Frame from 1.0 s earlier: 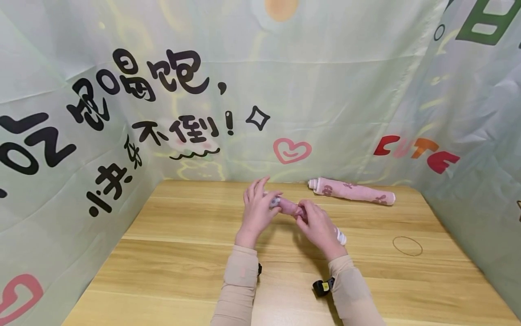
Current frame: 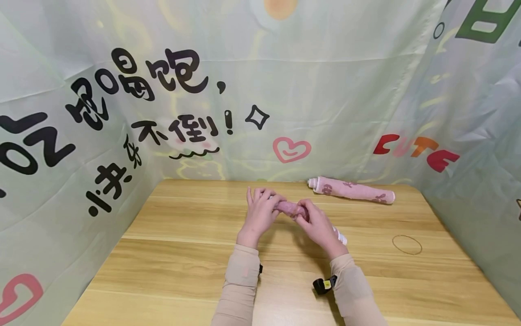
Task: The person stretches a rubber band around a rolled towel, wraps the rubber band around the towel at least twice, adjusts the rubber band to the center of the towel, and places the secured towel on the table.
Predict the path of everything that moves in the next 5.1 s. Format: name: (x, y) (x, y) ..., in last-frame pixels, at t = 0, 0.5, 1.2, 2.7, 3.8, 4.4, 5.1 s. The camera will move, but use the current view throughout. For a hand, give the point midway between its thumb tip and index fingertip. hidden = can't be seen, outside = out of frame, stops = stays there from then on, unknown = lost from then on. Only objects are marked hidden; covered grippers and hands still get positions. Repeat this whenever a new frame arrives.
right hand: (301, 212) (297, 213) (298, 222) (294, 221) (302, 216) (305, 213) (299, 214)

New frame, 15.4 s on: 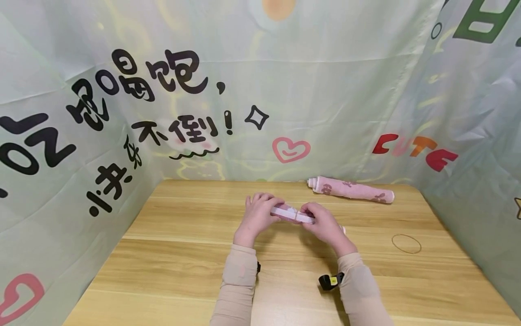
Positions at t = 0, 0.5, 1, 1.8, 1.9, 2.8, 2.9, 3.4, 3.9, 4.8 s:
right hand: (306, 219) (304, 217) (298, 207) (300, 220) (301, 220) (293, 218) (292, 220) (293, 224) (297, 223) (303, 217)

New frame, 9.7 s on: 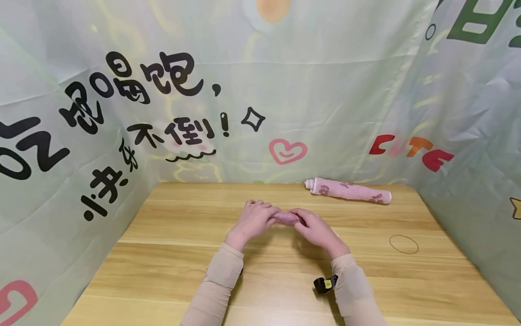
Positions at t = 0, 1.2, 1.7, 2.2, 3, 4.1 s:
rolled mauve towel with white trim: (291, 219) (292, 222) (292, 223) (292, 224) (286, 212) (271, 197)
thin brown rubber band: hidden hidden hidden hidden (284, 211) (270, 196)
left hand: (283, 217) (287, 215) (284, 211) (284, 211) (273, 203) (255, 193)
right hand: (295, 219) (300, 221) (297, 221) (297, 222) (301, 220) (296, 200)

